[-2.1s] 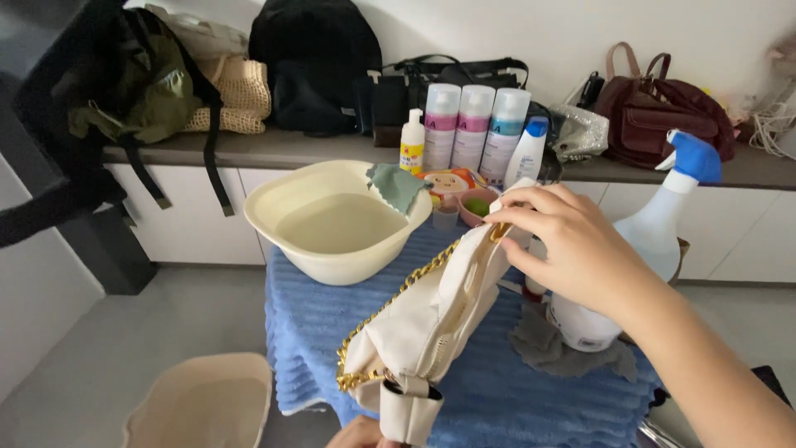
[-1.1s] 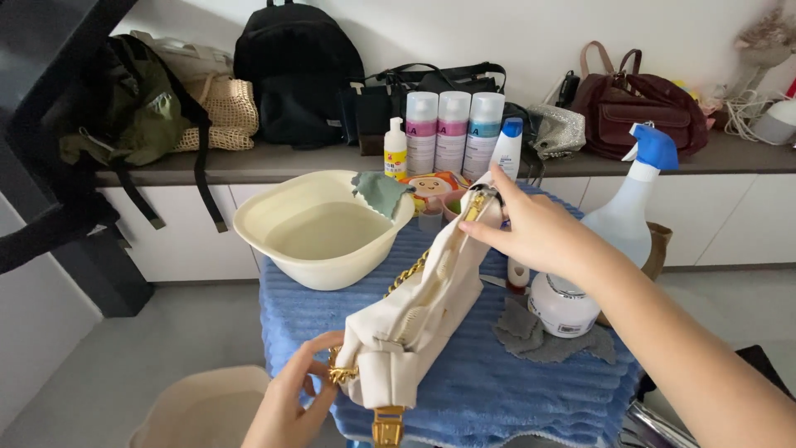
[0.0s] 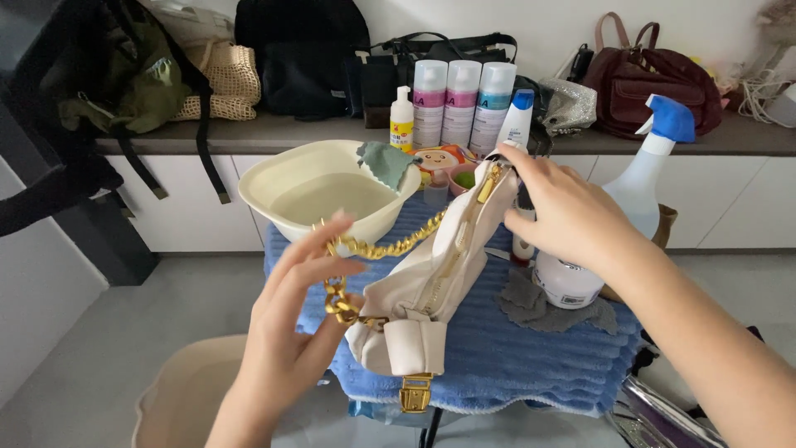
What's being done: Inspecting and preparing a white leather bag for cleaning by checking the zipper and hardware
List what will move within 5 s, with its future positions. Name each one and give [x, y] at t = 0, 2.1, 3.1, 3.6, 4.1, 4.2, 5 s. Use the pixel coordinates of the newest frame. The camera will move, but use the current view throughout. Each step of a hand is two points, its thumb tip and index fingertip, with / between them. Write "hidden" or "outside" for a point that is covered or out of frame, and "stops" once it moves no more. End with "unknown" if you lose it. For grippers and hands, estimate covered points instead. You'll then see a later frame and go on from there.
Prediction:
white leather bag with gold chain: [429, 280] [468, 307] [435, 316] [427, 315] [437, 288] [431, 289] [407, 291]
left hand: [358, 307]/[357, 273] [366, 280]/[352, 187] outside [319, 434]/[324, 433] [407, 413]/[357, 333] [411, 408]/[375, 323] [358, 359]/[357, 341]

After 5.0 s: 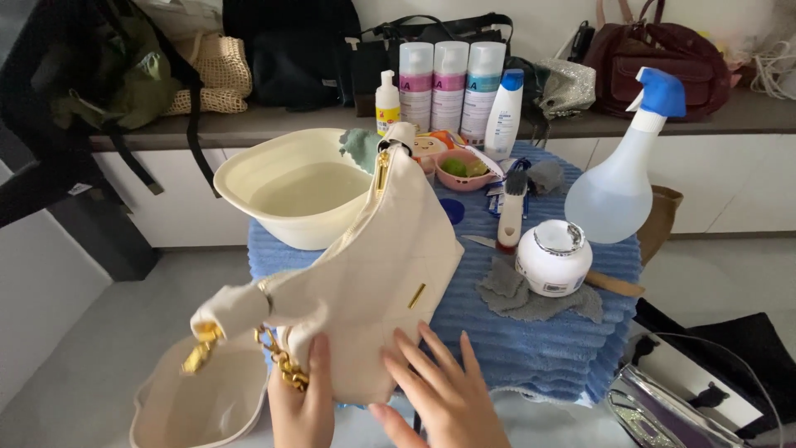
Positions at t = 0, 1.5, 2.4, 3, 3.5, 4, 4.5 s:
left hand: [320, 348]/[322, 331] [335, 364]/[338, 355] [332, 363]/[334, 350] [320, 358]/[316, 342] [325, 357]/[328, 348] [328, 357]/[333, 349] [329, 363]/[336, 345]
right hand: [382, 410]/[389, 357] [527, 251]/[544, 206] [558, 282]/[591, 221] [435, 345]/[426, 323] [432, 339]/[416, 309] [444, 344]/[449, 325] [544, 263]/[563, 239]

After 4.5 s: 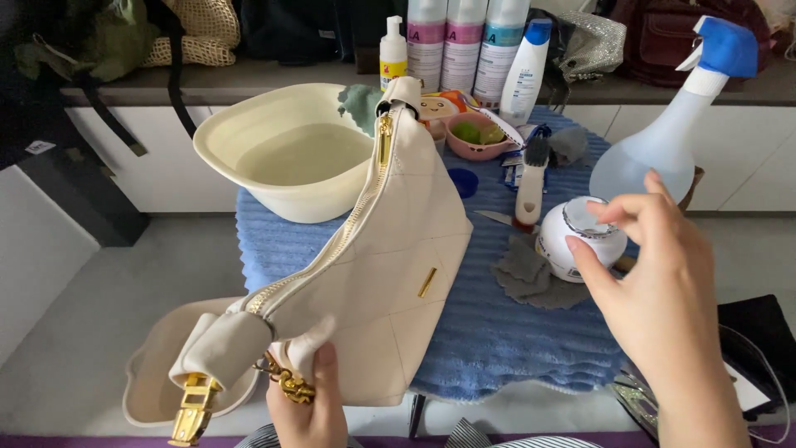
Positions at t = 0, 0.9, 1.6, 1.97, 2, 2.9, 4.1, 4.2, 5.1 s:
left hand: [328, 352]/[336, 332] [327, 352]/[334, 333] [327, 352]/[332, 333] [329, 350]/[330, 339] [329, 350]/[332, 337] [333, 350]/[333, 338] [324, 356]/[311, 334] [323, 357]/[309, 334] [339, 357]/[343, 339]
right hand: [586, 247]/[618, 219] [580, 241]/[595, 223] [576, 264]/[656, 219] [458, 322]/[462, 297] [455, 326]/[457, 296] [445, 343]/[435, 303] [590, 237]/[618, 204] [596, 243]/[651, 213] [447, 336]/[435, 302]

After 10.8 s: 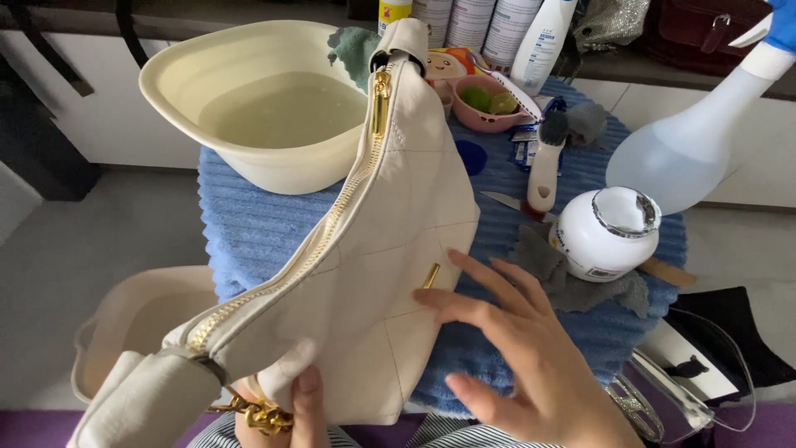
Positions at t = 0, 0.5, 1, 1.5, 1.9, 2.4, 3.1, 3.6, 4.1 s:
white leather bag with gold chain: [361, 251] [359, 256] [367, 255] [369, 256] [379, 259] [358, 258] [366, 247] [371, 246] [341, 255]
left hand: [306, 373]/[311, 355] [306, 370]/[314, 354] [310, 372]/[315, 354] [315, 363]/[326, 346] [321, 375]/[315, 355] [326, 416]/[284, 350] outside/[216, 407] outside/[210, 433] outside/[281, 424]
right hand: [447, 366]/[431, 315] [445, 376]/[428, 314] [444, 371]/[431, 301] [442, 376]/[426, 311] [468, 433]/[468, 406] outside outside outside/[278, 438] outside

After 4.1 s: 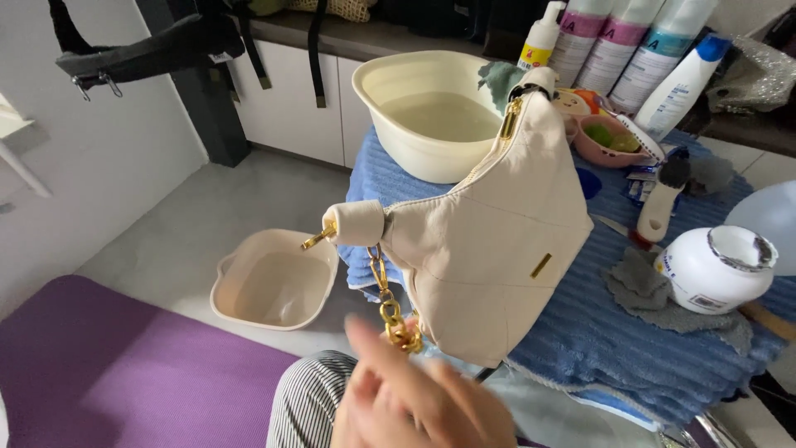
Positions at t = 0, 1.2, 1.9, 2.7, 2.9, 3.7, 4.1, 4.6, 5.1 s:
white leather bag with gold chain: [488, 231] [570, 257] [569, 254] [571, 253] [579, 255] [583, 252] [585, 252] [575, 245] [576, 248]
left hand: [401, 377]/[413, 349] outside/[736, 391] outside/[764, 348] outside/[728, 370] [679, 441]/[686, 372] [603, 396]/[617, 337] [610, 379]/[625, 322] [595, 341]/[618, 297] [580, 336]/[599, 302]
right hand: [365, 357]/[374, 360] outside [638, 441]/[678, 406] outside outside [772, 378]/outside [778, 335]/outside [794, 324]/outside [752, 316]/outside

